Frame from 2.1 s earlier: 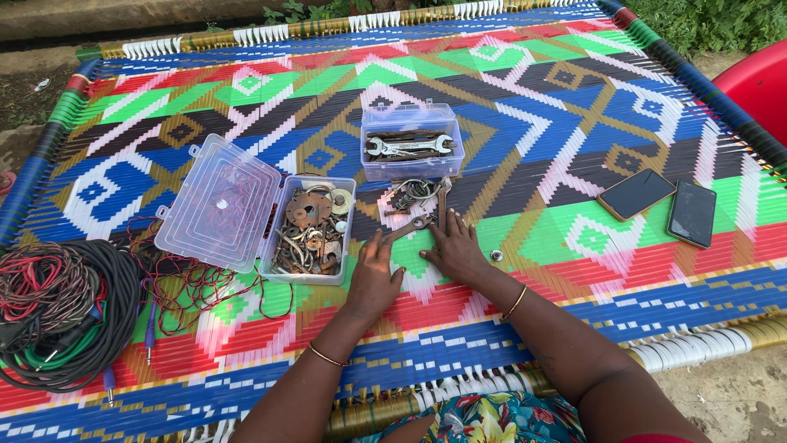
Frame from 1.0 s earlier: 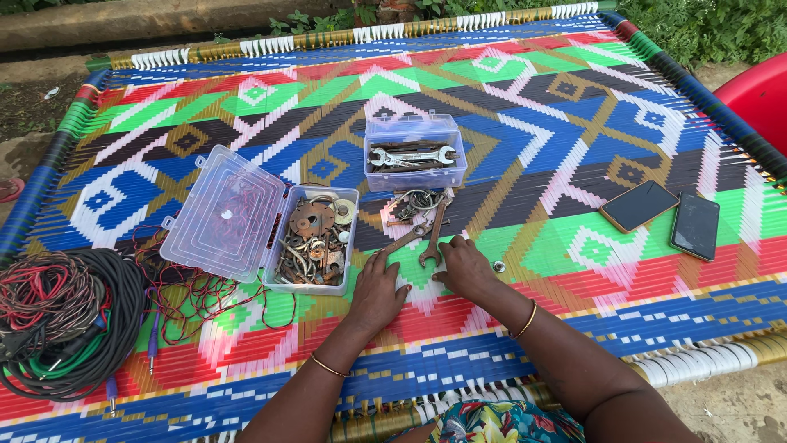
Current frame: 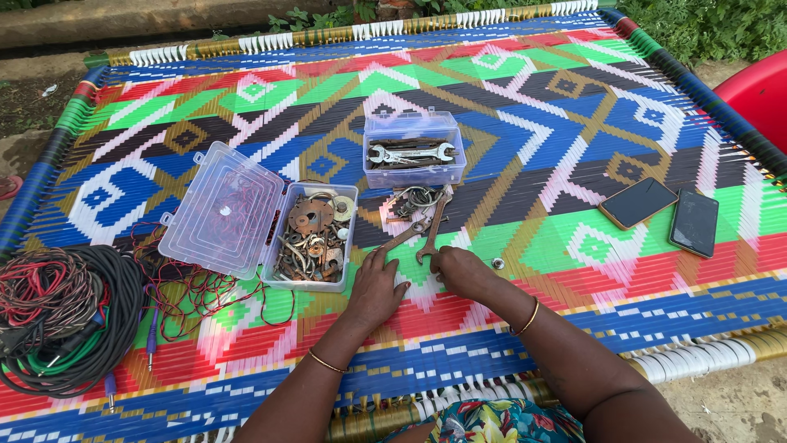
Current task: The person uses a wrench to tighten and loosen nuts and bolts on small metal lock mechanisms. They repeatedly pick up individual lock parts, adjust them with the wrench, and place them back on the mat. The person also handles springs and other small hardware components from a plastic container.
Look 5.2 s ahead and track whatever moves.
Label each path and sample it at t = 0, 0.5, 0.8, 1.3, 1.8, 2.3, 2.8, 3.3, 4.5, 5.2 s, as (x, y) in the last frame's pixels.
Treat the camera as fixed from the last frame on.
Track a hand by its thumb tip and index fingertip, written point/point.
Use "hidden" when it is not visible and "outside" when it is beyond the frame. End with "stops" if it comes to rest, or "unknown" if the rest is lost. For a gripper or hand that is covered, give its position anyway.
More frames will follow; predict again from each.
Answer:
long rusty wrench: (434, 225) (434, 225) (434, 225) (434, 225) (434, 225) (423, 266) (429, 294) (436, 270) stops
bunch of metal rings and bolts: (414, 201) (414, 201) (414, 201) (404, 203) (411, 205) (411, 227) (410, 252) (429, 248) (424, 251) (421, 254)
left hand: (407, 286)/(394, 261) (406, 283)/(384, 252) (406, 284)/(387, 255) (406, 283)/(388, 254) (407, 283)/(388, 255) (406, 284)/(381, 248) (414, 266)/(388, 231) (424, 267)/(419, 236) stops
right hand: (439, 279)/(437, 272) (429, 269)/(431, 258) (418, 238)/(422, 214) (394, 217)/(392, 191) (387, 224)/(404, 195) (392, 242)/(405, 222) (404, 265)/(406, 235) (430, 217)/(425, 213) (400, 194)/(397, 187) (395, 213)/(393, 207)

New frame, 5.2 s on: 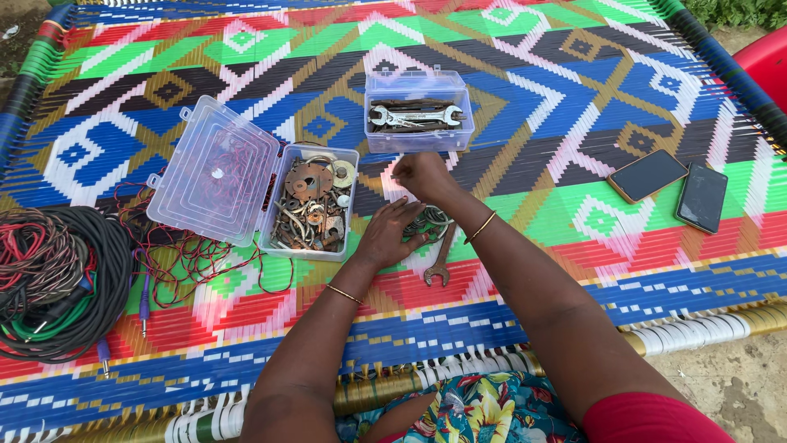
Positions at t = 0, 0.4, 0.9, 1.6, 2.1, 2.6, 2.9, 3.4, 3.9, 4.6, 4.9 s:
clear plastic box of wrenches: (417, 113) (417, 114) (417, 119) (413, 141) stops
bunch of metal rings and bolts: (428, 224) (424, 222) (424, 224) (426, 219) (425, 206) stops
curved metal shackle: hidden hidden hidden hidden hidden hidden (402, 199) (426, 202) (429, 201) (342, 166) (338, 171)
left hand: (425, 240)/(423, 205) (423, 240)/(422, 206) (423, 239)/(422, 206) (420, 230)/(417, 200) (406, 219)/(401, 190) (397, 215)/(399, 202) (391, 206)/(392, 197) (418, 209)/(420, 203) (416, 211)/(418, 196) (343, 184)/(343, 175) (327, 189)/(332, 182)
right hand: (398, 179)/(395, 173) (405, 157)/(400, 126) (425, 157)/(411, 151) (443, 179)/(434, 166) (444, 207)/(440, 189) (446, 208)/(442, 194) (447, 207)/(445, 191) (443, 208)/(442, 183) (452, 196)/(441, 188) (445, 199)/(441, 177) (443, 202)/(437, 182)

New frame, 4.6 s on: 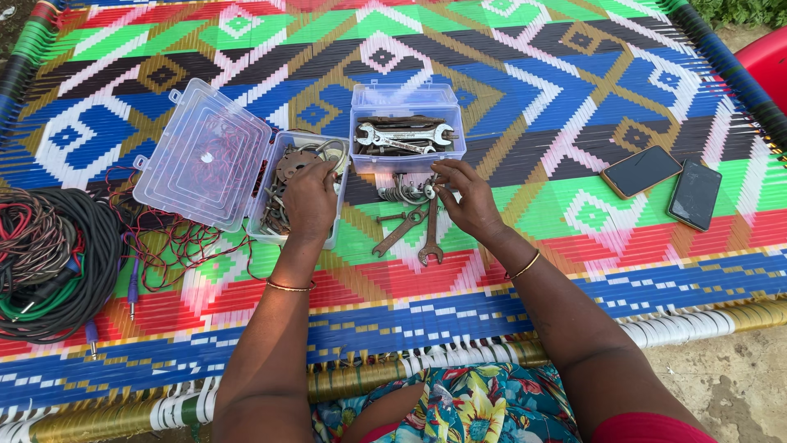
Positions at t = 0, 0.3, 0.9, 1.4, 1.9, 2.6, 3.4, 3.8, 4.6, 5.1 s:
short rusty wrench: (397, 233) (397, 233) (397, 233) (409, 222) (407, 214) (414, 204) (398, 148) stops
left hand: (333, 172)/(333, 162) (318, 176)/(324, 169) (321, 178)/(313, 174) (405, 227)/(397, 215) (394, 228)/(397, 227) (404, 204)/(405, 198) (388, 196)/(374, 178) (394, 204)/(383, 188) (410, 215)/(401, 207) (431, 221)/(438, 206)
right hand: (435, 189)/(431, 167) (434, 192)/(428, 172) (442, 194)/(435, 180) (441, 199)/(439, 191) (441, 204)/(439, 194) (434, 192)/(427, 185) (430, 147)/(436, 134) (439, 189)/(441, 185) (432, 220)/(439, 213) (445, 203)/(440, 201)

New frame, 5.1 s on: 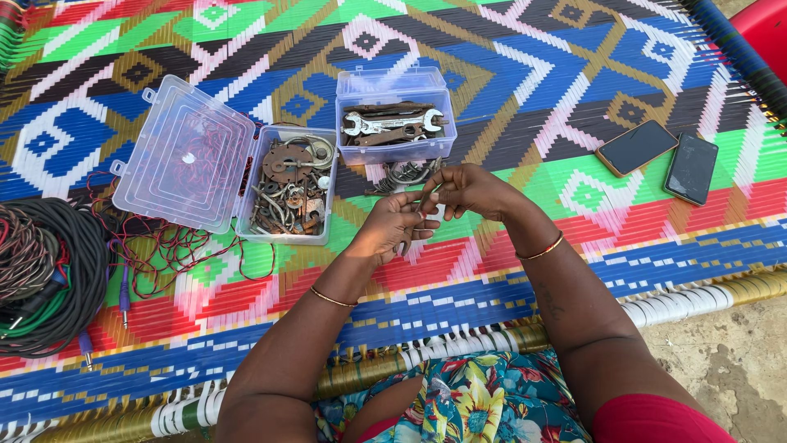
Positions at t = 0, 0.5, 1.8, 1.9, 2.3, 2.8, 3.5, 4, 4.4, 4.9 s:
long rusty wrench: (422, 203) (397, 183) (419, 152) (414, 135) (377, 109) (394, 120) stops
shiny round metal nut: hidden hidden (440, 218) (440, 218) (440, 218) (440, 218) (442, 217) (428, 214) (409, 211) (417, 199)
left hand: (423, 211)/(430, 196) (400, 196)/(404, 177) (416, 197)/(416, 173) (413, 193)/(411, 174) (411, 198)/(411, 183) (410, 201)/(409, 187) (389, 192)/(386, 181) (400, 203)/(396, 192) (401, 217)/(403, 197) (400, 211)/(401, 204)
right hand: (437, 192)/(432, 190) (452, 169)/(470, 155) (417, 155)/(411, 150) (416, 142)/(412, 130) (397, 120)/(383, 112) (420, 137)/(419, 122) (445, 227)/(442, 210) (430, 223)/(432, 211) (410, 217)/(413, 205) (424, 198)/(420, 188)

